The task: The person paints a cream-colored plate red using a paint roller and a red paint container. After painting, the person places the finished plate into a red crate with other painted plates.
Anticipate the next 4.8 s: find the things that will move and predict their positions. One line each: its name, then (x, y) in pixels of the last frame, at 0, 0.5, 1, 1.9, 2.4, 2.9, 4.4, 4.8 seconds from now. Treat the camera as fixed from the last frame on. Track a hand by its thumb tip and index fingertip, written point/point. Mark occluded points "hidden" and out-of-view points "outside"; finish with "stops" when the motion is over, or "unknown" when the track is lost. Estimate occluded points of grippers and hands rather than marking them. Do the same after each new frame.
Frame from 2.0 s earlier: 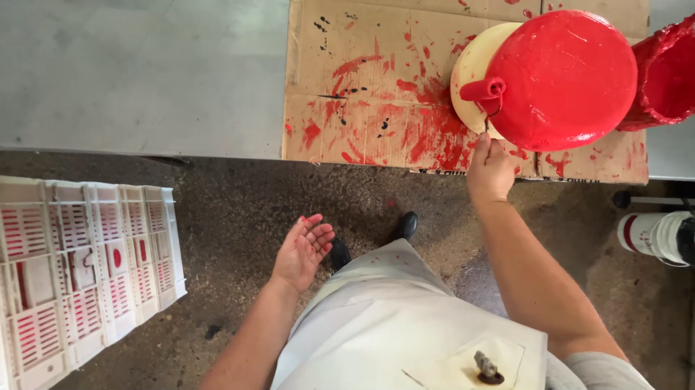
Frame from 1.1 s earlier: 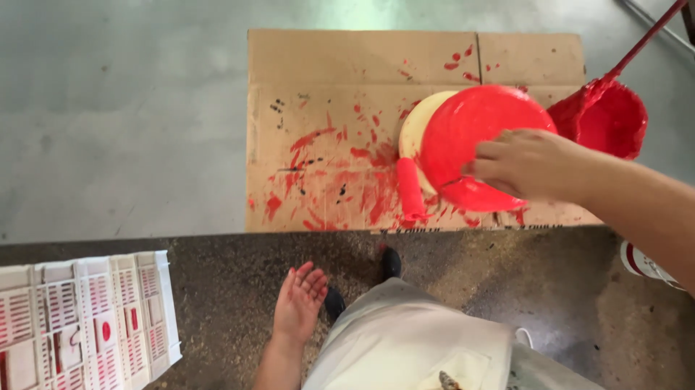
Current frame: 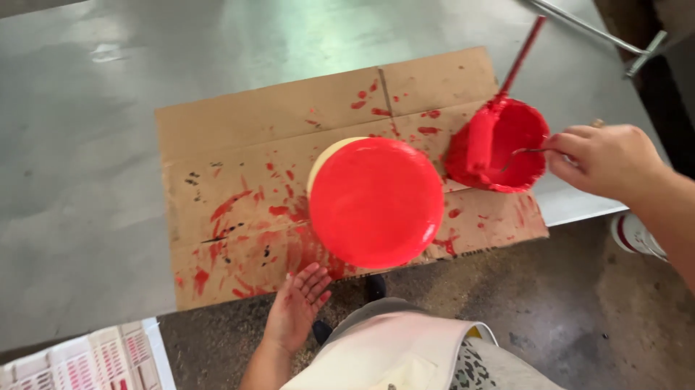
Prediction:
small red paint roller: (480, 143) (508, 176) (499, 178) (487, 188) stops
fully red round wheel (plate): (376, 203) (376, 203) (376, 203) (383, 207) (375, 190) (173, 326) outside outside
left hand: (289, 274)/(316, 266) (292, 252)/(326, 252) (298, 246)/(332, 240) (299, 237)/(335, 224) (292, 227)/(325, 216) (112, 355)/(155, 333) outside outside
right hand: (548, 154)/(545, 150) (515, 218)/(510, 223) (503, 220)/(493, 221) (433, 138)/(404, 163) (413, 80)/(402, 93) unknown

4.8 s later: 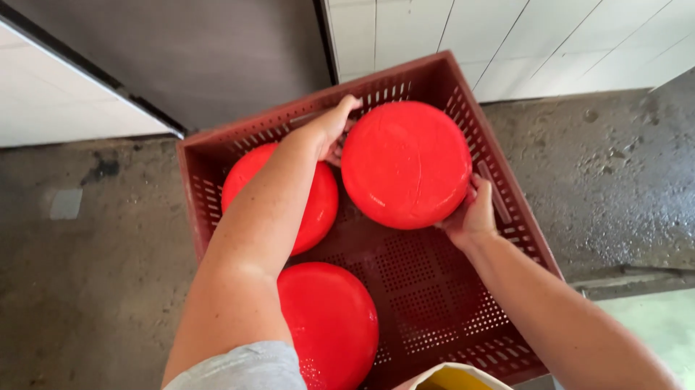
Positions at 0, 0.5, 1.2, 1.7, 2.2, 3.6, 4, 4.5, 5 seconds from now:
fully red round wheel (plate): (405, 165) (395, 155) (476, 204) hidden hidden hidden hidden hidden hidden
left hand: (362, 101)/(368, 131) (359, 100)/(364, 122) (548, 275)/(561, 227) outside outside outside outside outside outside
right hand: (472, 176)/(450, 178) (468, 172)/(445, 172) outside outside outside outside outside outside outside

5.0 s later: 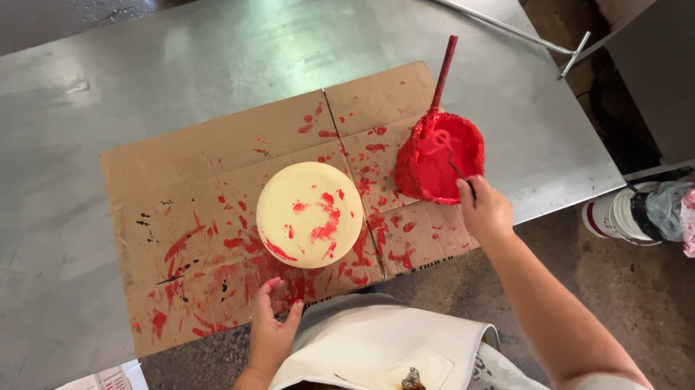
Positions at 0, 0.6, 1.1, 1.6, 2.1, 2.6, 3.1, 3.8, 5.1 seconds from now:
small red paint roller: (440, 143) (435, 140) (439, 137) (453, 140) (469, 131) (478, 145) (412, 165) (322, 184) (346, 179)
left hand: (298, 305)/(279, 282) (289, 311)/(270, 289) (292, 314)/(273, 291) (297, 315)/(279, 292) (300, 315)/(282, 293) (301, 315)/(283, 292) (303, 317)/(285, 294) (280, 327)/(262, 307) (286, 203)/(270, 180)
right hand: (464, 184)/(466, 193) (464, 181)/(468, 192) (466, 179)/(469, 192) (479, 183)/(474, 195) (486, 182)/(479, 190) (498, 189)/(486, 208) (444, 208)/(436, 223) (365, 207)/(376, 206) (386, 211)/(379, 206)

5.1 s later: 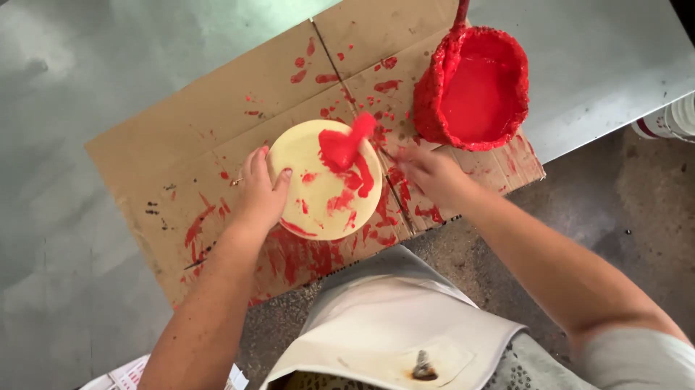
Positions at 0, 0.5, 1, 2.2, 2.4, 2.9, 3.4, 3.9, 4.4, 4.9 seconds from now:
small red paint roller: (354, 138) (335, 126) (336, 119) (336, 117) (372, 189) (373, 208) (375, 202) (373, 209) (384, 194) (363, 162)
left hand: (290, 174)/(267, 150) (279, 135)/(263, 125) (273, 127)/(264, 119) (273, 130)/(264, 125) (273, 129)/(263, 126) (277, 125)/(272, 129) (279, 126)/(273, 131) (280, 126)/(275, 133) (287, 127)/(276, 130) (259, 164)/(248, 173)
right hand: (406, 170)/(397, 163) (389, 150)/(384, 147) (384, 150)/(380, 150) (381, 153)/(391, 155) (420, 213)/(428, 215) (408, 240)/(406, 236) (409, 236)/(410, 234) (411, 241)/(413, 236) (421, 229)/(412, 227) (400, 196)/(402, 198)

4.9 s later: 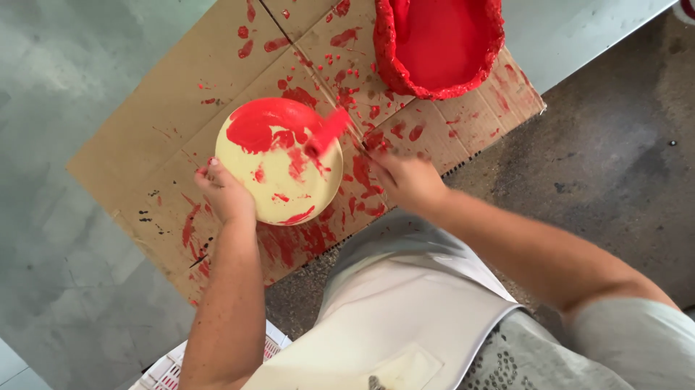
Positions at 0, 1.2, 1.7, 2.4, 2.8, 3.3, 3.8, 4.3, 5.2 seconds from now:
small red paint roller: (328, 133) (346, 174) (337, 152) (342, 155) (321, 141) (354, 140) (347, 136) (356, 122) (333, 141)
left hand: (215, 160)/(212, 169) (210, 156)/(203, 163) (208, 155)/(201, 163) (212, 159)/(203, 164) (214, 158)/(207, 163) (213, 154)/(207, 162) (212, 155)/(210, 162) (229, 188)/(233, 197) (229, 173)/(213, 175)
right hand: (375, 163)/(379, 164) (389, 198)/(382, 195) (386, 177)/(397, 173) (395, 175)/(404, 170) (374, 170)/(378, 162) (385, 184)/(384, 181) (388, 174)/(387, 163) (409, 169)/(404, 159) (377, 158)/(380, 173)

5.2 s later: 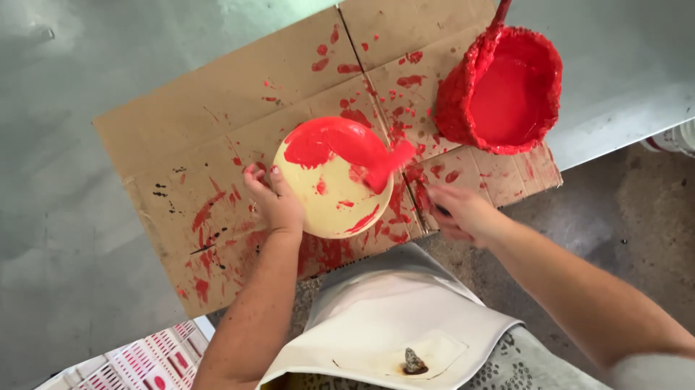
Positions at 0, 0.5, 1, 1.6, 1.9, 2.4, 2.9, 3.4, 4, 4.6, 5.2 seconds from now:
small red paint roller: (390, 166) (401, 178) (405, 183) (391, 169) (389, 155) (350, 136) (317, 148) (368, 156) (349, 147) (392, 148) (396, 151)
left hand: (273, 170)/(254, 168) (275, 168)/(253, 167) (273, 166)/(256, 166) (269, 169)/(249, 171) (264, 170)/(247, 171) (268, 170)/(254, 170) (267, 170)/(258, 168) (269, 170)/(260, 168) (268, 168)/(260, 167) (273, 170)/(264, 171) (304, 185)/(306, 197)
right hand: (426, 190)/(426, 204) (430, 205)/(430, 219) (431, 214)/(434, 229) (420, 199)/(416, 199) (424, 189)/(422, 178) (392, 174)/(388, 165) (367, 180)/(360, 169) (405, 204)/(410, 198) (402, 191)/(387, 177) (409, 206)/(408, 200) (406, 206)/(401, 202)

